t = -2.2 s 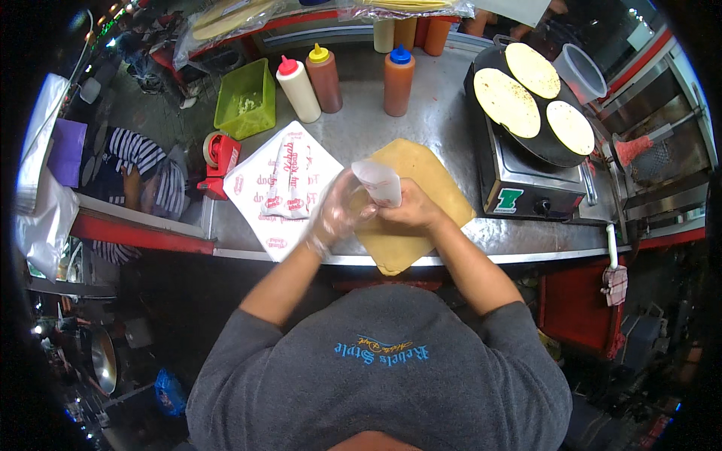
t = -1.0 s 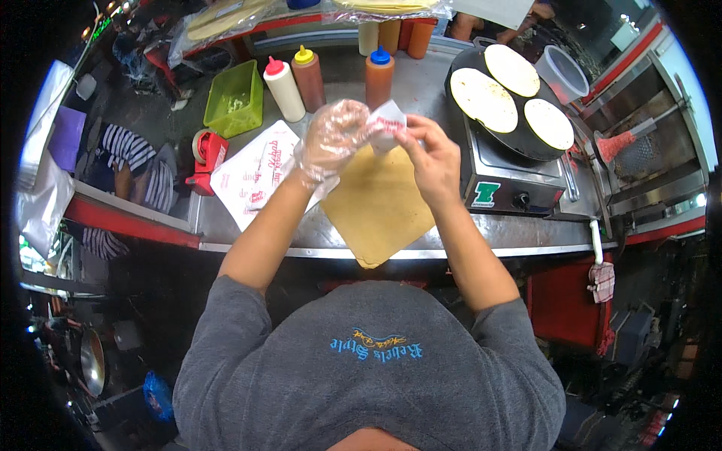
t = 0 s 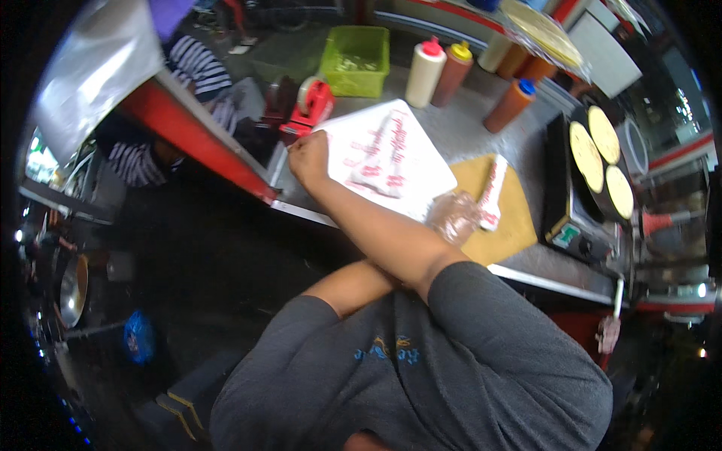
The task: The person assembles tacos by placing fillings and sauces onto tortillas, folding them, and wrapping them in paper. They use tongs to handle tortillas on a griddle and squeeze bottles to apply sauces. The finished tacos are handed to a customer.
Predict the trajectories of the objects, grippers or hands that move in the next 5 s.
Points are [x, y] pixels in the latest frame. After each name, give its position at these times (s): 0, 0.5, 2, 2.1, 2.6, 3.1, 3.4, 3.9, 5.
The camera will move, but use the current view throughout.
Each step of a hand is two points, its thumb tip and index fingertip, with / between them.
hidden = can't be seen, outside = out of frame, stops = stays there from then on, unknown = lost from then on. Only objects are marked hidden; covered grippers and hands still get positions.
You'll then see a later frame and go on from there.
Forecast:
clear plastic bag: hidden hidden hidden hidden hidden hidden hidden [226, 30] [436, 226]
left hand: [476, 217]/[472, 217] [473, 209]/[466, 205] [49, 197]/[150, 90] [135, 277]/[196, 201] unknown
right hand: [295, 140]/[297, 148] [484, 201]/[485, 196] outside outside unknown

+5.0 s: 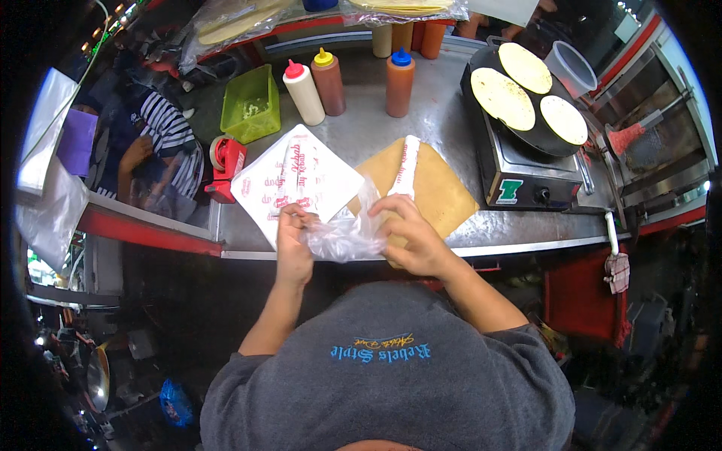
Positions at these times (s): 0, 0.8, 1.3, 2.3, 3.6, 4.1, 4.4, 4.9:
paper-wrapped kebab roll: [405, 168] [399, 195] [389, 172] hidden hidden hidden hidden hidden
paper-wrapped kebab roll: [302, 175] [302, 175] [302, 175] [407, 187] hidden hidden hidden hidden
paper-wrapped kebab roll: [280, 184] [280, 184] [280, 184] [280, 184] [393, 187] [390, 180] [383, 149] [391, 159]
clear plastic bag: [344, 233] [389, 159] [389, 164] [388, 166] [379, 164] [378, 147] [379, 142] [385, 152]
left hand: [325, 228]/[303, 214] [368, 167]/[370, 135] [390, 197]/[372, 167] [376, 186]/[366, 168] [378, 194]/[366, 173] [366, 195]/[357, 162] [387, 203]/[381, 164] [395, 201]/[386, 162]
right hand: [377, 257]/[384, 244] [409, 221]/[406, 179] [331, 193]/[333, 174] [409, 201]/[413, 170] [408, 218]/[410, 177] [392, 198]/[400, 166] [384, 164]/[397, 143] [418, 169]/[428, 164]

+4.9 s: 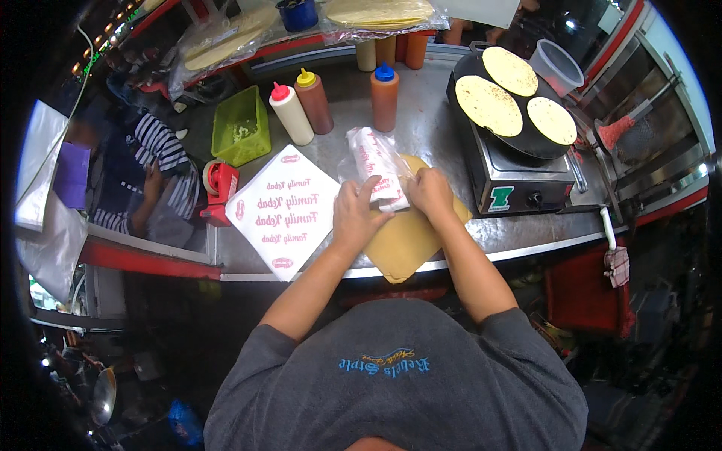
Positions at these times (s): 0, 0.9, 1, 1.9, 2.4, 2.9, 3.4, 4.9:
clear plastic bag: [375, 167] [364, 178] [329, 213] [151, 284] [133, 290] hidden hidden hidden
printed wrapping paper sheet: [284, 211] [284, 211] [284, 211] [284, 211] [284, 211] [286, 208] [284, 202] [400, 205]
metal tongs: [578, 171] hidden hidden hidden hidden hidden [593, 168] [569, 157]
left hand: [388, 215]/[376, 178] [290, 154]/[297, 116] [246, 245]/[248, 188] [181, 294]/[186, 281] [170, 311]/[171, 295] [293, 252]/[289, 245] [321, 217]/[314, 212] [476, 447]/[500, 443]
right hand: [409, 182]/[419, 176] [344, 143]/[351, 129] [301, 184]/[298, 150] [102, 286]/[94, 276] [144, 317]/[124, 312] [394, 225]/[397, 211] [571, 159]/[580, 154] [591, 173]/[588, 158]

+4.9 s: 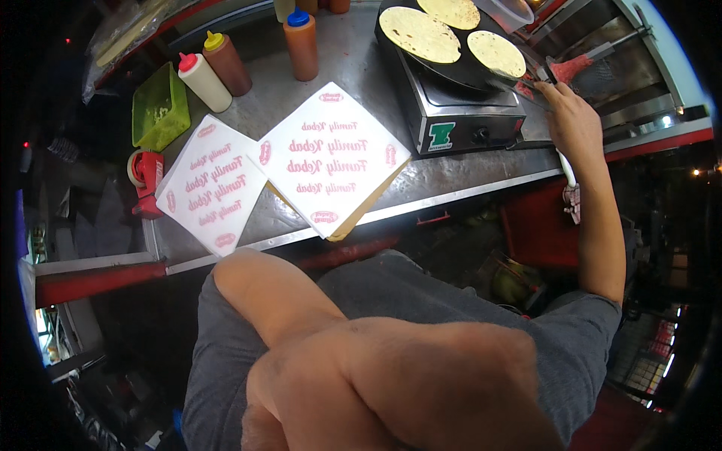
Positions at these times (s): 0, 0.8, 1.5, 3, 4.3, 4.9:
metal tongs: [521, 81] [517, 35] outside [424, 19] [448, 32] [525, 101]
round tortilla: [449, 10] [449, 10] [424, 7] [446, 4] stops
left hand: outside [652, 293]/[652, 283] [521, 288]/[519, 271] [330, 285]/[329, 286] [158, 205]/[172, 189] [136, 120]/[131, 123]
right hand: [545, 107]/[541, 92] [534, 46]/[528, 50] [451, 5]/[452, 5] [464, 47]/[462, 33] [465, 61]/[468, 51] [526, 111]/[536, 111]

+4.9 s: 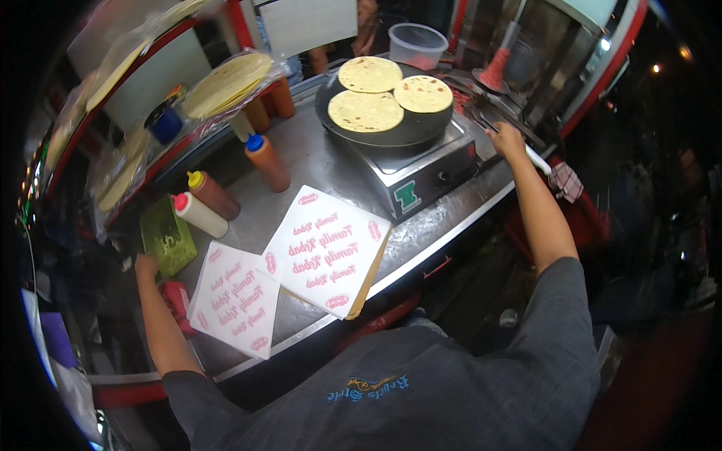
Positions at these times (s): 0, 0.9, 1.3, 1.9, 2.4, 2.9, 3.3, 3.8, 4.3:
metal tongs: [483, 121] [397, 113] stops
green plastic basket: [167, 237] [370, 218] [426, 253] [431, 243] [450, 239] [447, 262] [405, 268] [376, 249] [228, 273]
red plastic colander: hidden [558, 313] [543, 328] [532, 293] [477, 252] [509, 292] [521, 339] hidden hidden
left hand: [149, 252]/[145, 256] [344, 241]/[332, 221] [405, 245]/[407, 240] [410, 242]/[413, 236] [444, 251]/[438, 244] [434, 261]/[432, 254] [381, 264]/[384, 259] [343, 279]/[331, 275] [217, 315]/[207, 322]
right hand: [486, 130]/[495, 125] [419, 263]/[410, 265] [524, 321]/[507, 320] [499, 292]/[504, 304] [461, 273]/[496, 281] [482, 296]/[488, 307] [506, 327]/[503, 330] [515, 228]/[517, 233] [264, 274]/[249, 255]

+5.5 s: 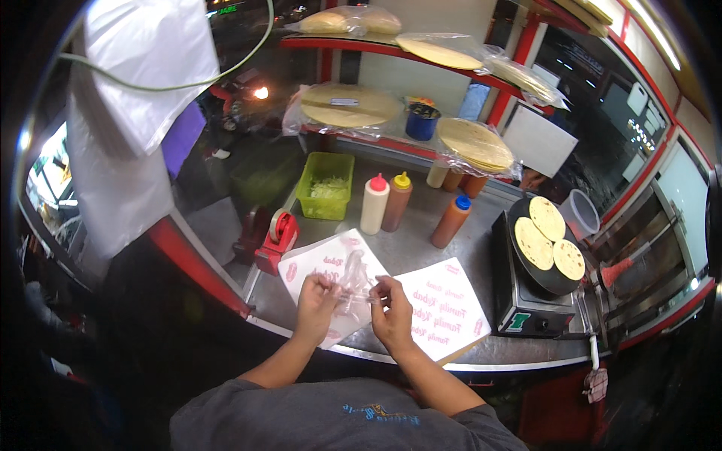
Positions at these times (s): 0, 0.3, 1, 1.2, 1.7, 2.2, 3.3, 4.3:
long metal knife: [532, 268] [532, 268] [532, 268] [532, 268] [532, 268] [575, 279] [568, 268] [576, 308]
left hand: [344, 292]/[334, 287] [324, 325]/[330, 350] [297, 206]/[331, 183] [295, 202]/[331, 171] [344, 224]/[374, 201] [485, 375]/[480, 380] [369, 366]/[374, 363] [363, 371]/[364, 371]
right hand: [365, 295]/[376, 277] [329, 310]/[326, 303] [337, 274]/[337, 261] [338, 275]/[338, 264] [362, 339]/[366, 336] [581, 309]/[586, 304] [574, 290]/[572, 294] [578, 328]/[577, 336]

